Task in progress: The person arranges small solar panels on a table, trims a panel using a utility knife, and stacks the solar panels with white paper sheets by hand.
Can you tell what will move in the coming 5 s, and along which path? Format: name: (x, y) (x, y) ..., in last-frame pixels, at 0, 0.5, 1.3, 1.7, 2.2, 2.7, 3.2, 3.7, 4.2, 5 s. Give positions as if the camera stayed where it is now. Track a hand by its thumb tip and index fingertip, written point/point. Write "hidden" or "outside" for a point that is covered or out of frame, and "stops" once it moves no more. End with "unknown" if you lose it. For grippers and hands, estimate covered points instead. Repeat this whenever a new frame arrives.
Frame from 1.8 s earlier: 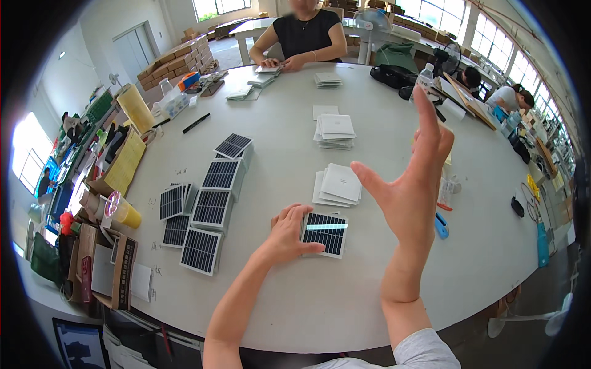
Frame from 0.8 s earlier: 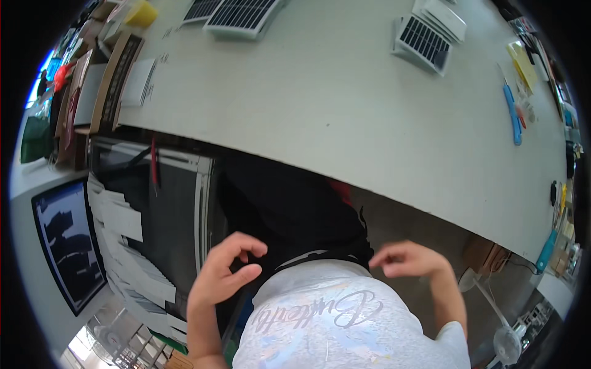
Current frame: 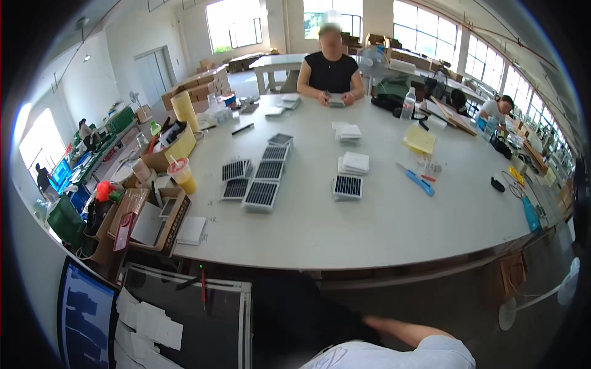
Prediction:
left hand: (269, 322)/(267, 315) (271, 324)/(269, 317) (274, 341)/(271, 333) (281, 347)/(277, 338) (282, 352)/(278, 341) (284, 351)/(281, 338) (310, 275)/(315, 267) (331, 179)/(333, 172) (321, 186)/(323, 179) (323, 186)/(325, 181)
right hand: (360, 317)/(353, 305) (379, 333)/(371, 328) (359, 315)/(360, 319) (357, 316)/(357, 316) (359, 315)/(359, 312) (368, 279)/(359, 277) (400, 218)/(402, 205) (498, 133)/(519, 114) (501, 142)/(518, 113) (435, 150)/(448, 138)

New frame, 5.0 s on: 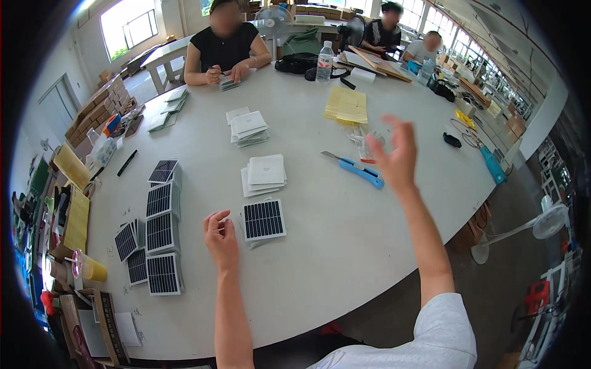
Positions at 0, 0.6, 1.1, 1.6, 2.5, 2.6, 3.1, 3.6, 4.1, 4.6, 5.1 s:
left hand: (228, 221)/(229, 213) (229, 225)/(229, 216) (227, 229)/(224, 218) (224, 225)/(204, 214) (250, 204)/(246, 195) (257, 206)/(255, 198) (264, 233)/(249, 206) (269, 255)/(260, 207) (267, 256)/(254, 206) (263, 251)/(254, 205) (262, 253)/(251, 207)
right hand: (373, 137)/(393, 116) (300, 198)/(311, 204) (306, 206)/(318, 211) (317, 178)/(328, 162) (347, 324)/(353, 329) (342, 326)/(350, 328) (264, 206)/(260, 191) (269, 226)/(266, 206) (287, 246)/(265, 204) (284, 243)/(266, 199) (281, 246)/(262, 201)

